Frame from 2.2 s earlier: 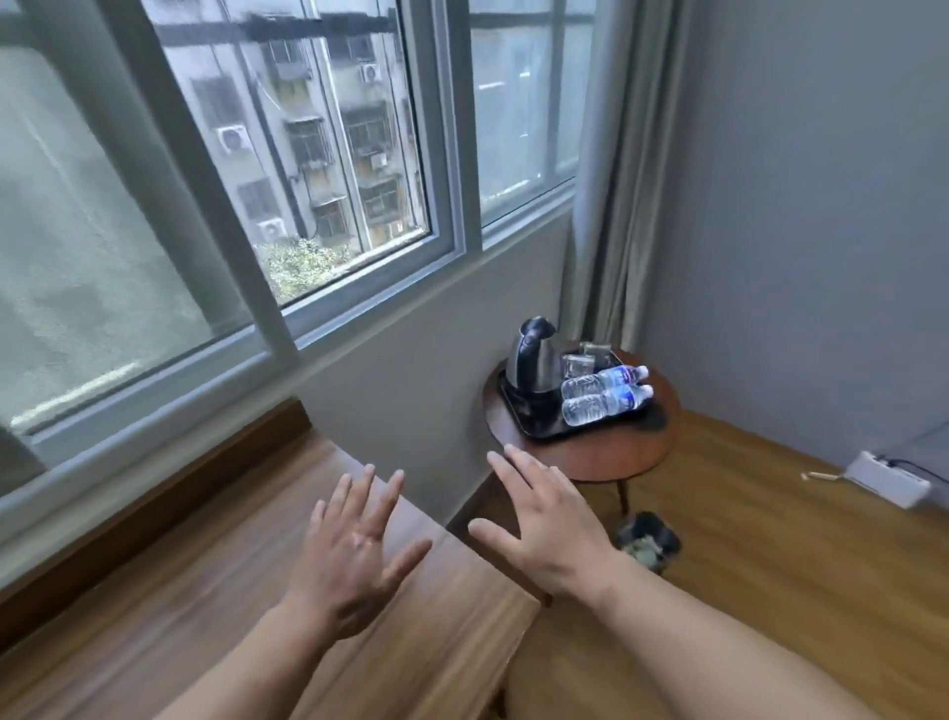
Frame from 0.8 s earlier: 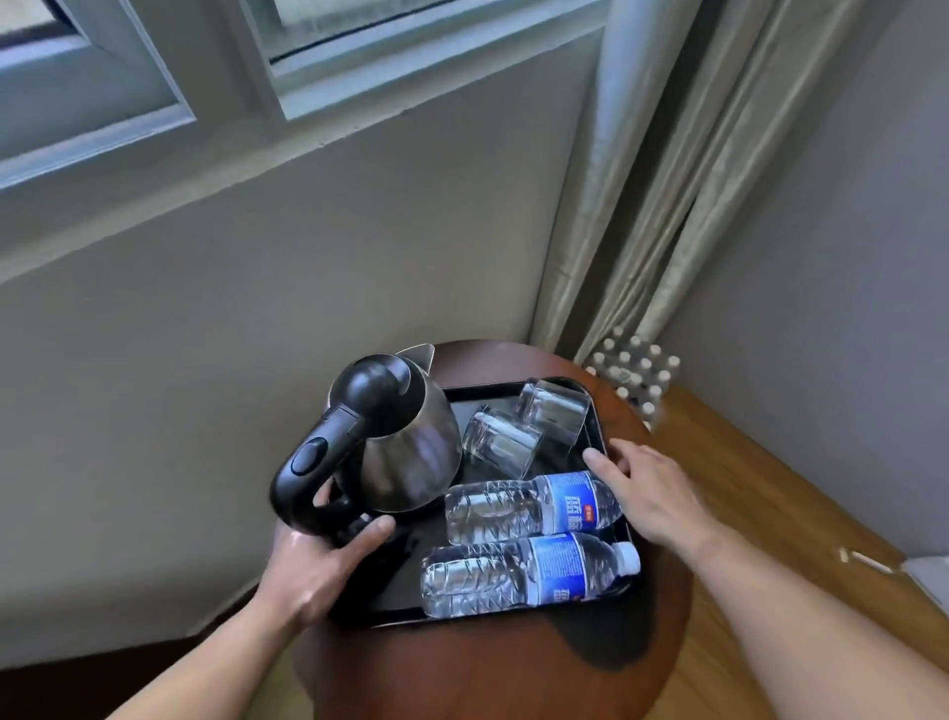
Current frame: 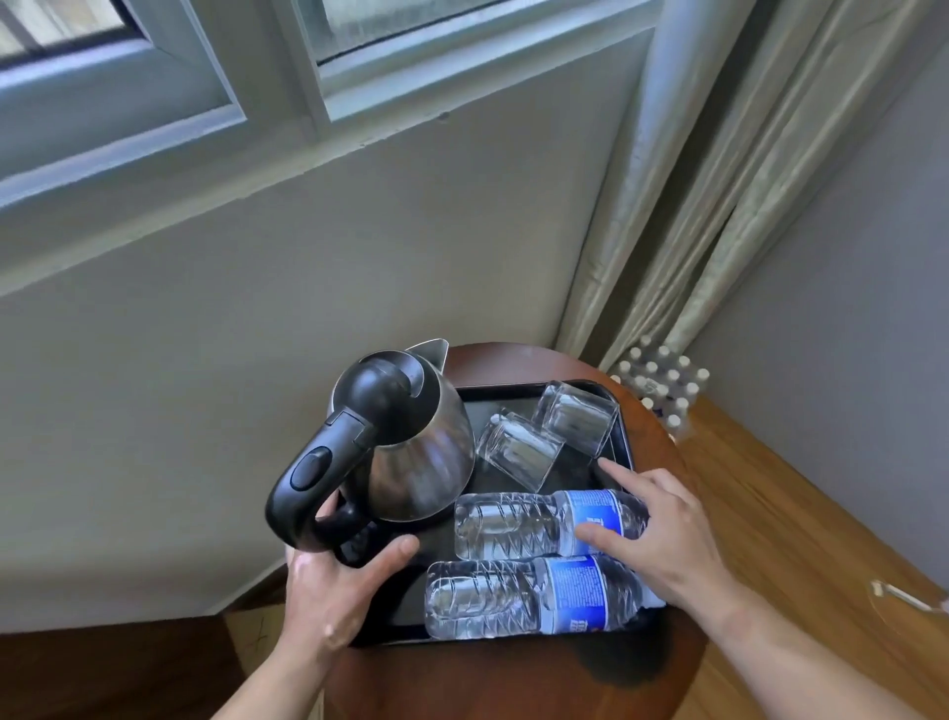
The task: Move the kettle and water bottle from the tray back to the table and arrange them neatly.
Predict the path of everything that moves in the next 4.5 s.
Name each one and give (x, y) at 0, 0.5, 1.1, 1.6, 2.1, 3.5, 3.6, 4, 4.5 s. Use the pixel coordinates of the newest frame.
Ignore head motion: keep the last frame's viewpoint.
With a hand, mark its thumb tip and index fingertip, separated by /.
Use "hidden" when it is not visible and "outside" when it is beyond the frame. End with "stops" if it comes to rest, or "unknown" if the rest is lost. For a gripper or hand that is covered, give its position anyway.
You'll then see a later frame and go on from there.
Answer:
black tray: (482, 520) (331, 559) hidden hidden hidden hidden hidden hidden hidden
steel kettle with black handle: (397, 442) (103, 462) hidden hidden hidden hidden hidden hidden hidden
clear drinking glass: (519, 448) (340, 448) hidden hidden hidden hidden hidden hidden hidden
clear drinking glass: (575, 417) (444, 368) hidden hidden hidden hidden hidden hidden hidden
water bottle with blue label: (549, 523) (434, 546) hidden hidden hidden hidden hidden hidden hidden
water bottle with blue label: (537, 597) (431, 675) hidden hidden hidden hidden hidden hidden hidden
left hand: (411, 542)/(358, 466) (210, 598)/(135, 485) unknown
right hand: (583, 527)/(598, 454) (494, 521)/(522, 404) unknown

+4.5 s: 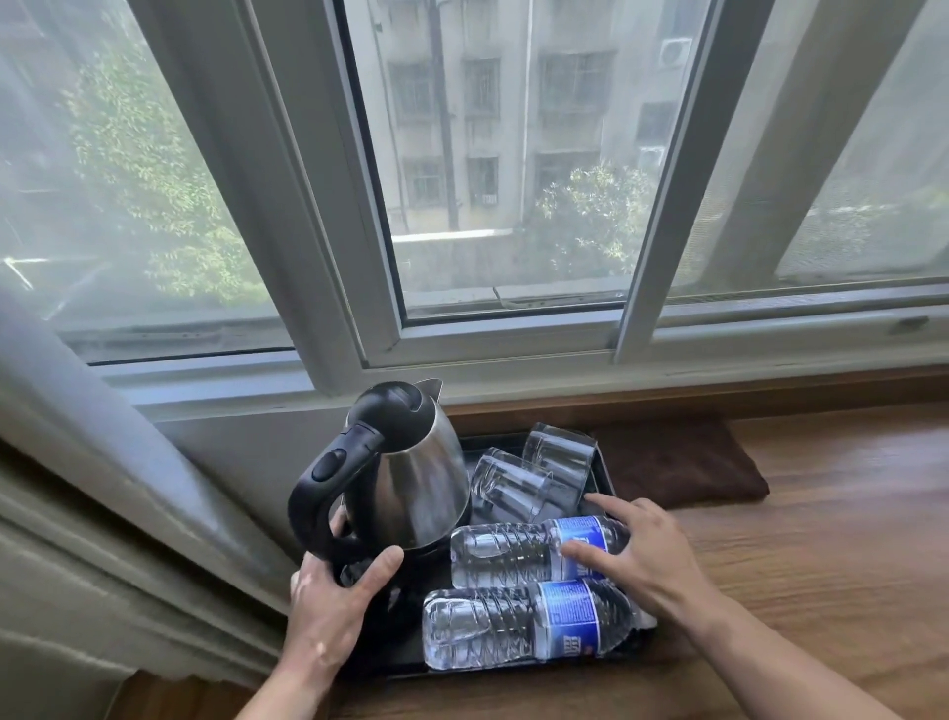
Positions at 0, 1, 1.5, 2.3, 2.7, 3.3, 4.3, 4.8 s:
clear drinking glass: (509, 485) (511, 490) (530, 487) (523, 493) (530, 463) (527, 472) (528, 462) (532, 477)
clear drinking glass: (559, 457) (561, 461) (568, 457) (551, 456) (572, 437) (573, 464) (573, 459) (580, 466)
left hand: (393, 553)/(357, 501) (402, 579)/(366, 519) (495, 482)/(509, 440) (498, 488)/(506, 456) (522, 499)/(516, 423) (526, 482)/(519, 426) (535, 469)/(511, 407) (617, 543)/(559, 411)
right hand: (567, 544)/(586, 489) (567, 538)/(589, 498) (592, 456)/(599, 397) (555, 478)/(557, 433) (573, 470)/(569, 394) (571, 486)/(565, 423) (574, 479)/(579, 411) (609, 525)/(612, 418)

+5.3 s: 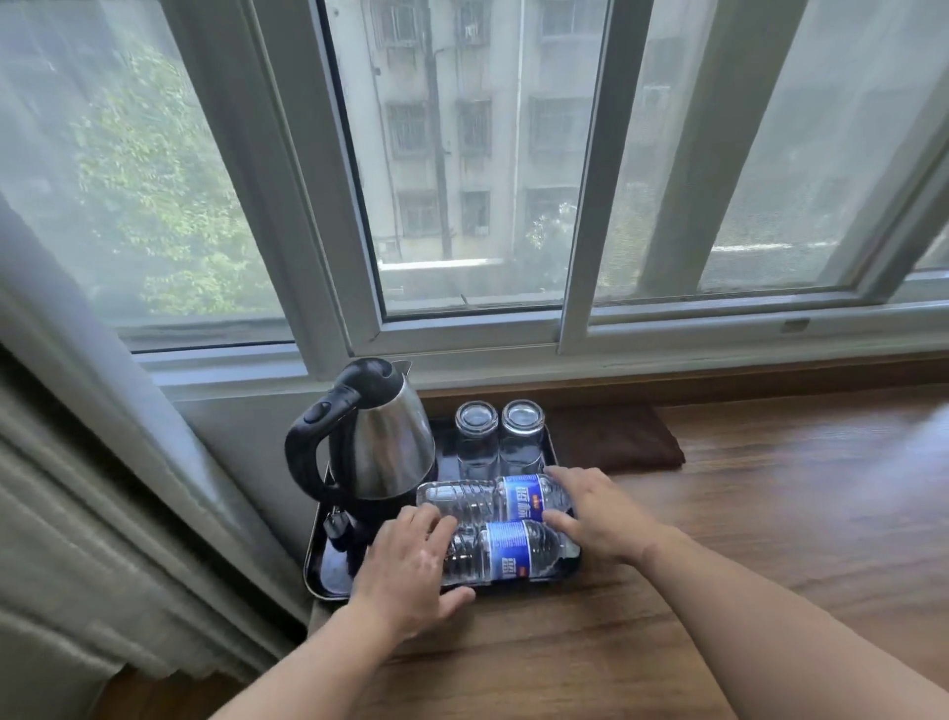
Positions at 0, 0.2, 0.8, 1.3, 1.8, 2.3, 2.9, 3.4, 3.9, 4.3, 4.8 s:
water bottle with blue label: (495, 500) (497, 502) (497, 500) (525, 463) (536, 459) (539, 458) (535, 462) (532, 454) stops
water bottle with blue label: (482, 552) (481, 552) (482, 553) (477, 544) (452, 487) (457, 484) (476, 465) (469, 456) (474, 451) stops
left hand: (478, 610)/(449, 545) (470, 621)/(452, 551) (468, 581)/(461, 520) (451, 582)/(448, 531) (474, 529)/(449, 484) (479, 542)/(460, 485) (496, 519)/(485, 459) (491, 523)/(478, 476) (501, 519)/(482, 474) (499, 520)/(482, 480) (501, 528)/(483, 481)
right hand: (543, 513)/(547, 463) (548, 521)/(543, 461) (560, 516)/(550, 471) (591, 460)/(573, 424) (540, 428)/(511, 396) (529, 516)/(537, 447) (521, 516)/(523, 472) (523, 517)/(529, 473) (515, 523)/(526, 478) stops

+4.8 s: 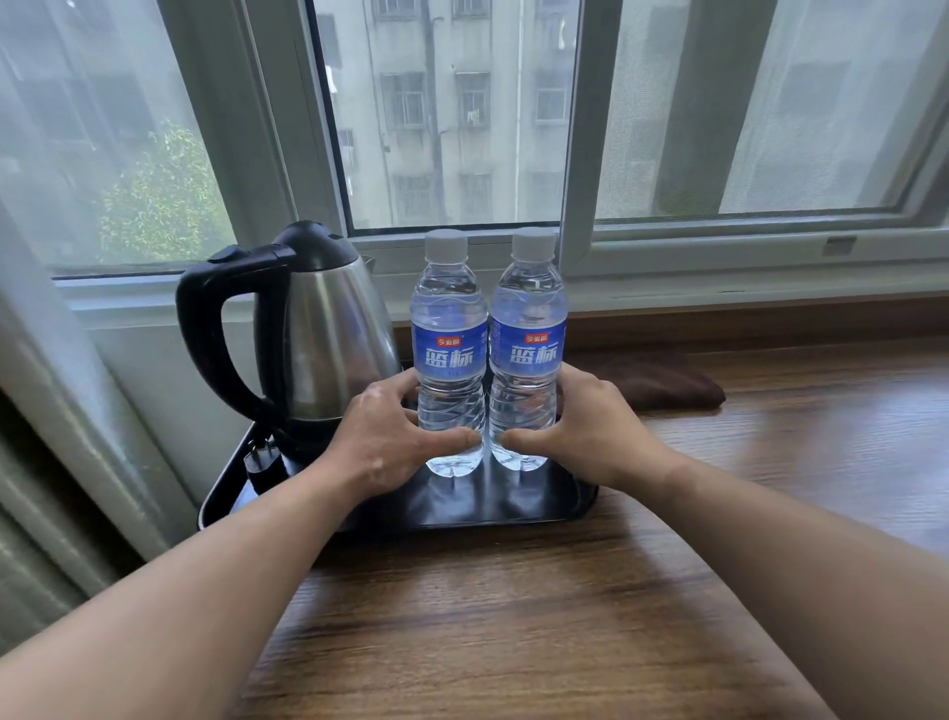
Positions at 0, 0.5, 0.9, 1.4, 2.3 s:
water bottle with blue label: (526, 352) (526, 355) (532, 369) (541, 386) (542, 396)
water bottle with blue label: (449, 355) (451, 358) (451, 371) (454, 388) (454, 396)
left hand: (483, 442)/(460, 393) (483, 445)/(462, 395) (485, 467)/(464, 412) (491, 490)/(470, 434) (502, 482)/(466, 401)
right hand: (504, 441)/(518, 395) (502, 445)/(516, 399) (508, 467)/(519, 416) (515, 491)/(527, 435) (519, 491)/(531, 389)

